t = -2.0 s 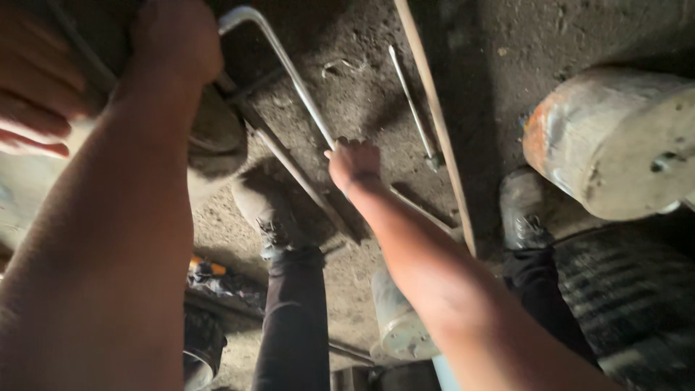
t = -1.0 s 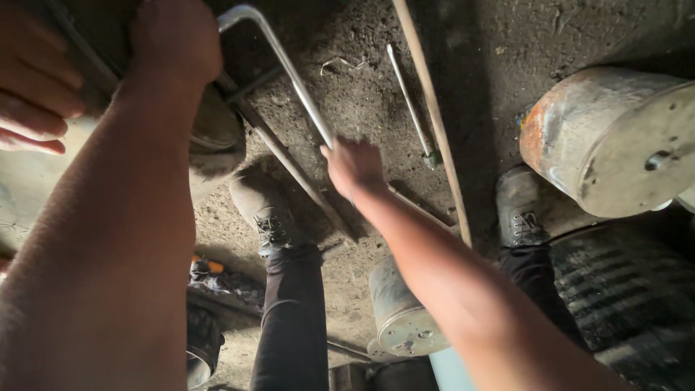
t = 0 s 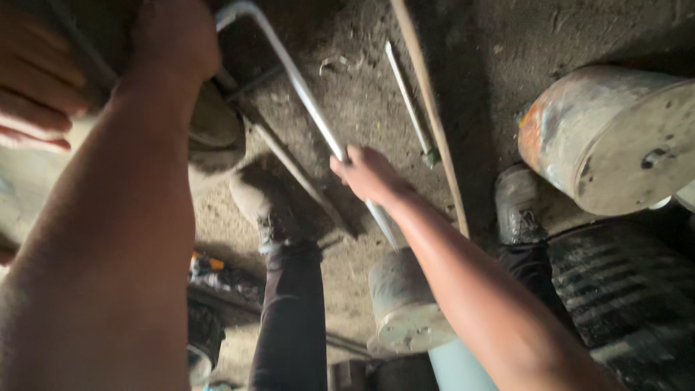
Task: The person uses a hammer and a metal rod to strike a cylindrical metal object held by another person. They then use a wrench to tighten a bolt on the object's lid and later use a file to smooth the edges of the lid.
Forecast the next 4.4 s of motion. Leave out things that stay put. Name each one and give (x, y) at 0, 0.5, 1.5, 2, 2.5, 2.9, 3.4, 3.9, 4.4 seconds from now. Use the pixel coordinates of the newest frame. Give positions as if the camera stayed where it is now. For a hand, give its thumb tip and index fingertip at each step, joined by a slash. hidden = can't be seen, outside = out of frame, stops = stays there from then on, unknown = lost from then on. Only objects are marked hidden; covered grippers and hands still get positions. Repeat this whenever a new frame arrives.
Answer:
long L-shaped steel wrench handle: (324, 125) (335, 132) (331, 147) (330, 115) (328, 163) (319, 102) (302, 196) (320, 99) (279, 198)
grey rubber cylinder with round metal lid: (54, 163) (48, 157) (54, 166) (41, 169) (52, 157) (40, 159) (54, 157) (38, 154) (52, 162)
left hand: (209, 47)/(196, 26) (210, 43)/(200, 26) (202, 40)/(194, 29) (215, 41)/(205, 16) (201, 46)/(192, 30) (212, 39)/(203, 20) (209, 44)/(201, 26) (218, 35)/(204, 14) (216, 37)/(202, 15)
right hand: (331, 158)/(342, 166) (339, 164)/(356, 180) (334, 175)/(335, 183) (340, 153)/(352, 158) (320, 177)/(331, 193) (324, 129)/(338, 130) (281, 159)/(288, 169) (324, 125)/(336, 129) (267, 150)/(277, 180)

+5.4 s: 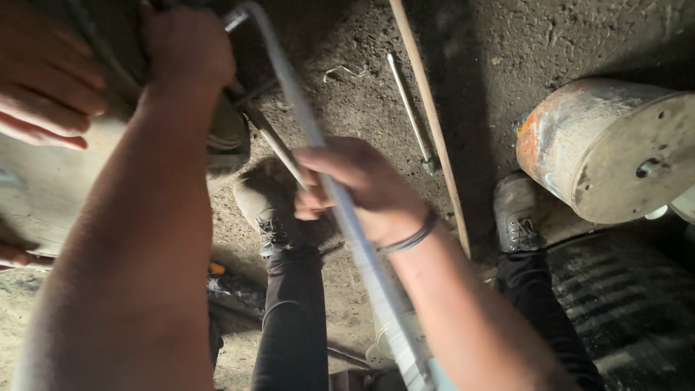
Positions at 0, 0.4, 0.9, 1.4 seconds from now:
long L-shaped steel wrench handle: (335, 190) (322, 118) (352, 101) (379, 77)
grey rubber cylinder with round metal lid: (71, 168) (71, 175) (94, 171) (94, 171)
right hand: (308, 159)/(319, 185) (327, 148)/(343, 148) (356, 125)/(368, 138) (384, 106)/(395, 108)

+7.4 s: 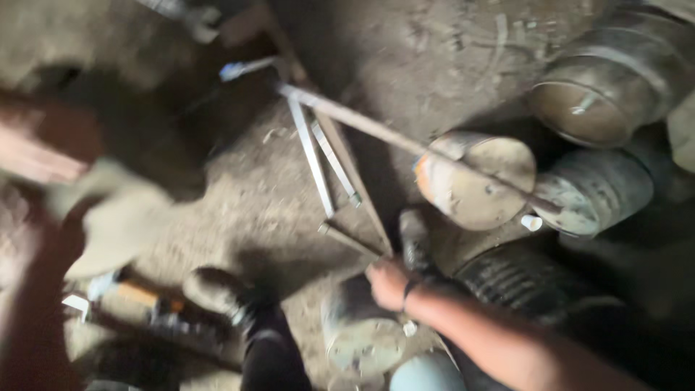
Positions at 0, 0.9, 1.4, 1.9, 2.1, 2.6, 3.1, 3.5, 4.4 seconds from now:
grey rubber cylinder with round metal lid: (125, 195) outside (7, 299) (16, 316) (20, 323) (62, 336) (31, 296) (54, 316) (93, 260)
left hand: (88, 214)/(11, 189) outside unknown
right hand: (378, 284)/(378, 282) (124, 185)/(151, 207) unknown

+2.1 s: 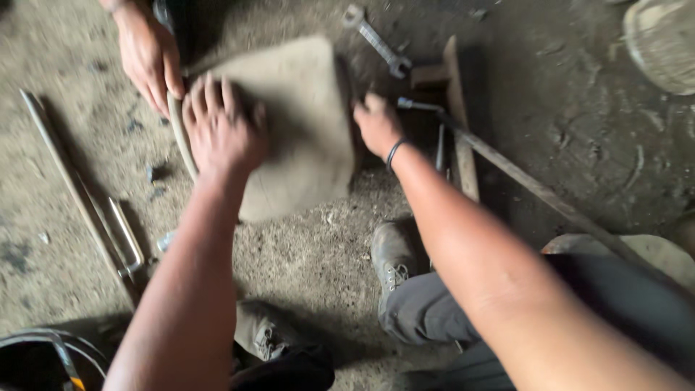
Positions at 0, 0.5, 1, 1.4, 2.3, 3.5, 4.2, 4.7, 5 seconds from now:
grey rubber cylinder with round metal lid: (271, 130) (281, 160) (279, 128) (270, 156) (299, 152) (267, 230) stops
left hand: (260, 104)/(219, 72) (236, 160)/(195, 152) (190, 100)/(202, 119) (195, 172)/(202, 172) (224, 221)/(245, 203) (117, 241)/(141, 230) (198, 286)/(193, 298) (163, 267)/(155, 256) unknown
right hand: (356, 103)/(359, 104) (403, 156)/(379, 151) (400, 102)/(378, 94) (418, 108)/(418, 123) (223, 127)/(248, 154) (160, 351)/(177, 310) (448, 257)/(448, 253) (480, 189)/(485, 192) (480, 197)/(489, 191)

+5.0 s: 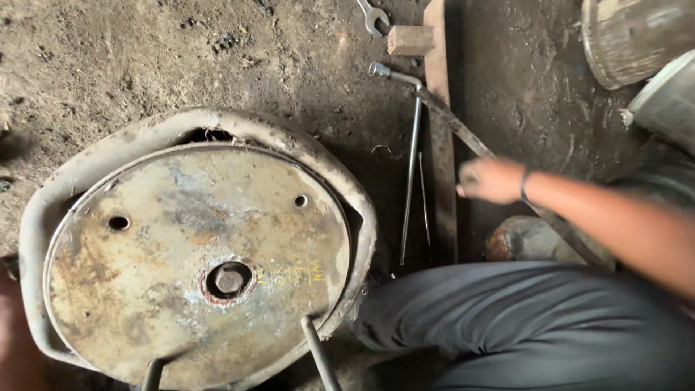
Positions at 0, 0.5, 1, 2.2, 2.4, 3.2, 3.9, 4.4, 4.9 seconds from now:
long L-shaped steel wrench handle: (413, 168) (409, 175) (371, 201) (470, 267) (460, 243) (459, 224) (397, 211) (396, 224) (396, 224)
short L-shaped steel wrench handle: outside outside outside (461, 141) (434, 117) (415, 105) (370, 108) (471, 133) outside
steel socket: (379, 70) (375, 69) (357, 115) (542, 264) (532, 231) (555, 178) (641, 239) (601, 159) (575, 290)
right hand: (456, 190)/(462, 183) (359, 73)/(375, 80) (369, 115)/(355, 116) (508, 238)/(484, 237) (504, 229)/(482, 227) (521, 211)/(506, 212) (566, 242)/(556, 229) (555, 166)/(554, 138) (525, 278)/(502, 263)

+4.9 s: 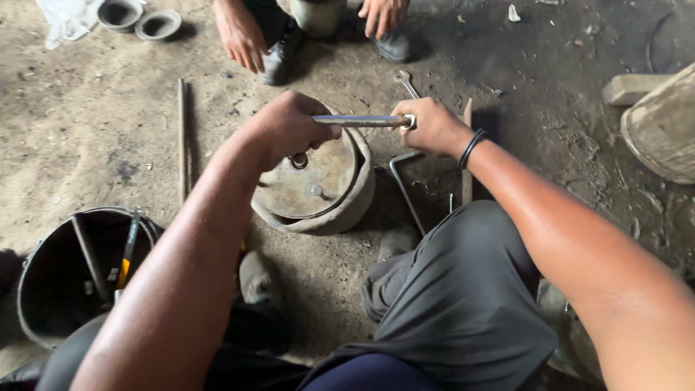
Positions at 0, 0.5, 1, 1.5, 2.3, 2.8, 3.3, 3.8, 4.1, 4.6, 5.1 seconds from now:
short L-shaped steel wrench handle: (353, 121) (313, 120) (264, 113) (281, 124) (277, 136) (274, 144) (294, 147) (286, 136) (282, 129) (277, 122) (293, 117)
steel socket: (408, 122) (374, 145) (296, 135) hidden hidden hidden (295, 157) (291, 153) (288, 151) (280, 141) hidden
left hand: (338, 132)/(328, 137) (295, 130)/(292, 118) (260, 111)/(261, 106) (282, 131)/(285, 117) (287, 153)/(300, 123) (278, 166)/(292, 141) (298, 162)/(299, 137) (304, 136)/(296, 118) (296, 157)/(292, 142) (303, 168)/(273, 126) (299, 150)/(297, 148)
right hand: (404, 133)/(395, 127) (359, 163)/(355, 140) (295, 150)/(305, 145) (301, 157)/(294, 152) (297, 154)/(285, 154) (299, 160)/(299, 158) (300, 147)/(300, 142) (274, 115)/(286, 111) (267, 113)/(278, 121) (249, 119)/(273, 127) (267, 107)/(277, 112)

